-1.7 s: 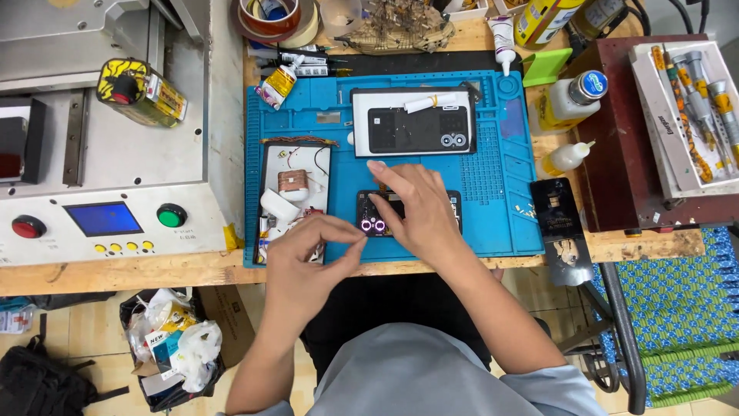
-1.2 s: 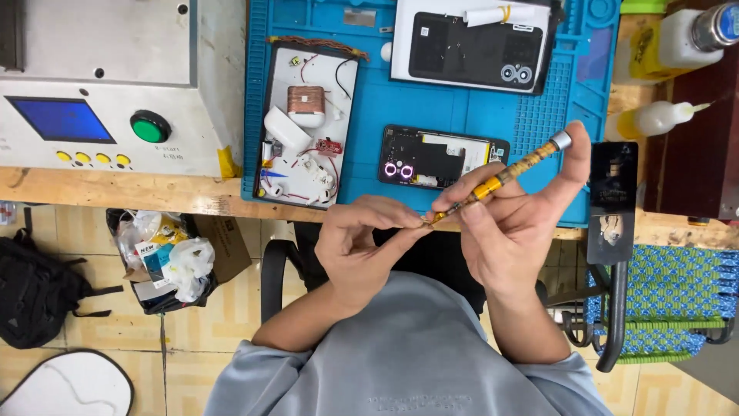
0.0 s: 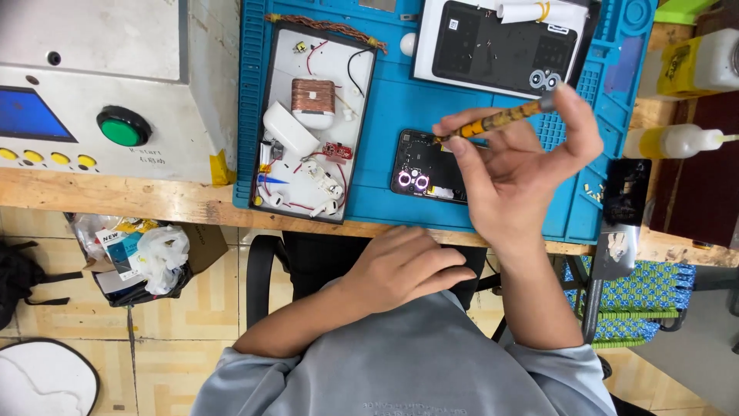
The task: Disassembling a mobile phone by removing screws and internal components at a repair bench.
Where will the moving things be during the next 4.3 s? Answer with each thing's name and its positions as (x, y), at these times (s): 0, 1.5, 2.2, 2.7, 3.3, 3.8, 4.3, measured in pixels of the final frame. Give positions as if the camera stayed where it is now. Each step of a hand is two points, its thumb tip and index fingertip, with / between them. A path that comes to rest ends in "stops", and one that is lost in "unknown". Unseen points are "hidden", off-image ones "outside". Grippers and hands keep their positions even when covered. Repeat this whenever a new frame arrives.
yellow precision screwdriver: (497, 120) hidden hidden hidden (589, 109) (572, 124) (566, 137)
left hand: (472, 274)/(457, 256) (464, 50)/(476, 27) (475, 14)/(476, 10) (436, 32)/(432, 28) (469, 141)/(462, 119) (472, 158)/(467, 130) (464, 146)/(464, 114)
right hand: (457, 135)/(548, 98) (421, 143)/(429, 123) (418, 135)/(421, 110) (404, 134)/(414, 96) (553, 118)/(696, 77) (524, 135)/(681, 102) (504, 135)/(674, 148)

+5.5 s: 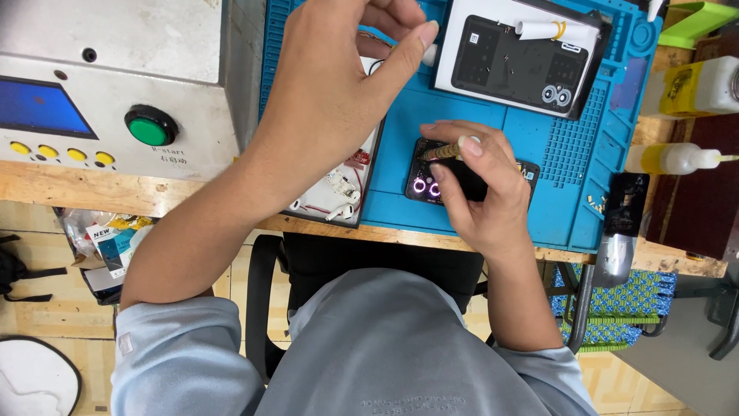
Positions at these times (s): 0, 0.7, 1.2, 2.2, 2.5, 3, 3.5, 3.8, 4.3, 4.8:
yellow precision screwdriver: (446, 150) (467, 161) hidden hidden (541, 222) (541, 225) (549, 237) (486, 165) (454, 167) (459, 182)
left hand: (426, 28)/(417, 20) (476, 73)/(481, 65) (496, 53)/(494, 47) (414, 218)/(372, 213) (453, 265)/(386, 248) (454, 264)/(393, 245) (458, 261)/(408, 235) (475, 277)/(442, 267) (470, 292)/(436, 278) (507, 51)/(508, 45)
right hand: (437, 164)/(461, 142) (442, 165)/(460, 156) (432, 165)/(449, 141) (415, 157)/(408, 130) (498, 242)/(613, 191) (499, 242)/(619, 201) (488, 231)/(649, 246) (451, 174)/(523, 161) (429, 179)/(483, 164) (439, 184)/(463, 180)

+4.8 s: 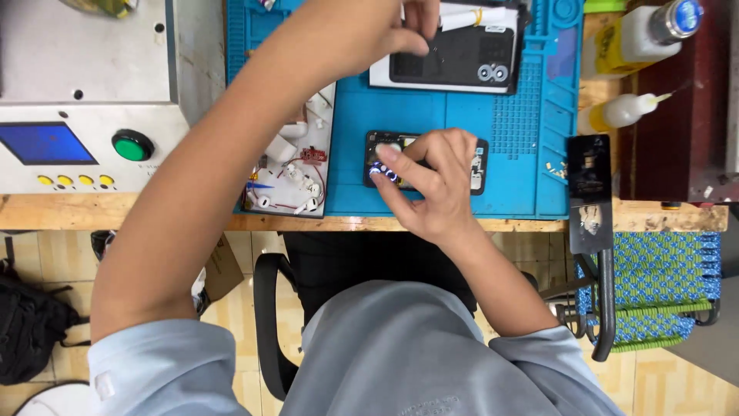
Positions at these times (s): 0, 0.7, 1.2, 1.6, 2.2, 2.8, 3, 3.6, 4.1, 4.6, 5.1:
yellow precision screwdriver: (388, 156) hidden hidden (374, 141) (476, 196) (469, 218) (440, 180) (375, 155) (370, 166) (371, 172) (364, 173)
left hand: (426, 45)/(423, 39) (434, 52)/(428, 55) (436, 49)/(423, 54) unknown
right hand: (378, 163)/(383, 150) (369, 162)/(368, 159) (371, 156)/(366, 153) (365, 155)/(369, 128) (453, 217)/(533, 158) (432, 224)/(458, 197) (419, 191)/(470, 159) (371, 166)/(382, 144) (363, 177)/(363, 167) (366, 177)/(362, 178) (370, 177)/(359, 177)

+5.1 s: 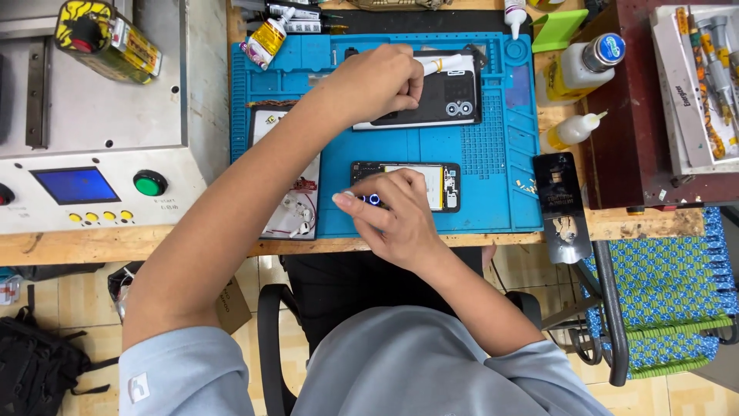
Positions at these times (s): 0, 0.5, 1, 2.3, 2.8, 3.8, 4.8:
yellow precision screwdriver: (348, 194) (343, 191) (354, 187) (457, 224) (456, 231) (375, 187) (374, 200)
right hand: (356, 198)/(341, 196) (346, 198)/(335, 193) (352, 197)/(347, 178) (433, 242)/(511, 190) (430, 246)/(509, 215) (372, 200)/(380, 176) (364, 214)/(363, 205)

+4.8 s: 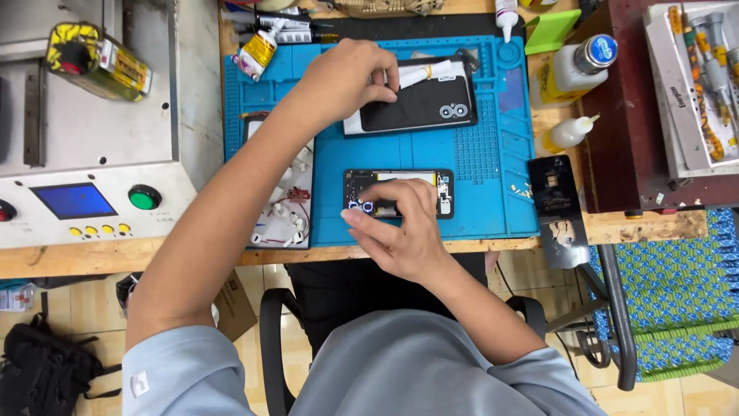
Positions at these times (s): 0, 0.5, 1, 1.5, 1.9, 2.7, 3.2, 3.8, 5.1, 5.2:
yellow precision screwdriver: (360, 208) (354, 203) (354, 196) (437, 227) (434, 229) (440, 238) (440, 234) (440, 237) (372, 204) (375, 202)
left hand: (395, 96)/(392, 91) (384, 92)/(382, 90) (299, 177)/(279, 176) (366, 274)/(337, 281) (381, 282)/(337, 287) (384, 279)/(344, 285) (382, 281)/(340, 287) (383, 272)/(344, 275) (388, 275)/(376, 260) (358, 241)/(347, 231)
right hand: (352, 221)/(347, 213) (350, 215)/(347, 205) (346, 205)/(345, 200) (412, 241)/(479, 197) (414, 250)/(474, 197) (414, 257)/(486, 212) (416, 254)/(488, 205) (410, 251)/(476, 222) (366, 213)/(363, 203) (365, 216)/(369, 202)

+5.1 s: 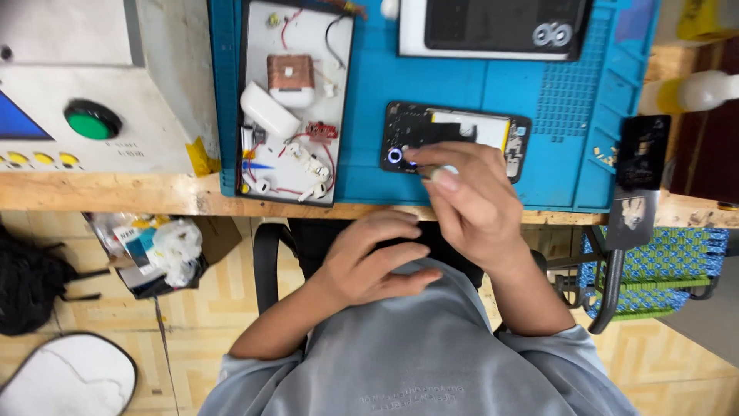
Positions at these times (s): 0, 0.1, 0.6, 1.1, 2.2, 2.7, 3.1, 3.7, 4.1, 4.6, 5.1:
yellow precision screwdriver: (436, 172) (437, 167) (445, 179) (431, 178) (414, 168) (485, 183) (542, 196) (560, 224) (564, 237) (562, 237) (557, 237)
left hand: (437, 259)/(426, 243) (411, 220)/(400, 209) outside outside outside (442, 15)/(445, 18) (409, 210)/(385, 221) (459, 263)/(419, 255) (460, 253)/(418, 255) (474, 259)/(424, 260) (470, 258)/(429, 249)
right hand: (419, 179)/(432, 175) (415, 180)/(435, 171) (434, 185)/(446, 186) (423, 188)/(434, 192) (419, 176)/(419, 184) (417, 171)/(414, 170) (478, 208)/(621, 172) (530, 247)/(632, 201) (514, 241)/(648, 232) (512, 245)/(640, 228) (512, 243)/(633, 219)

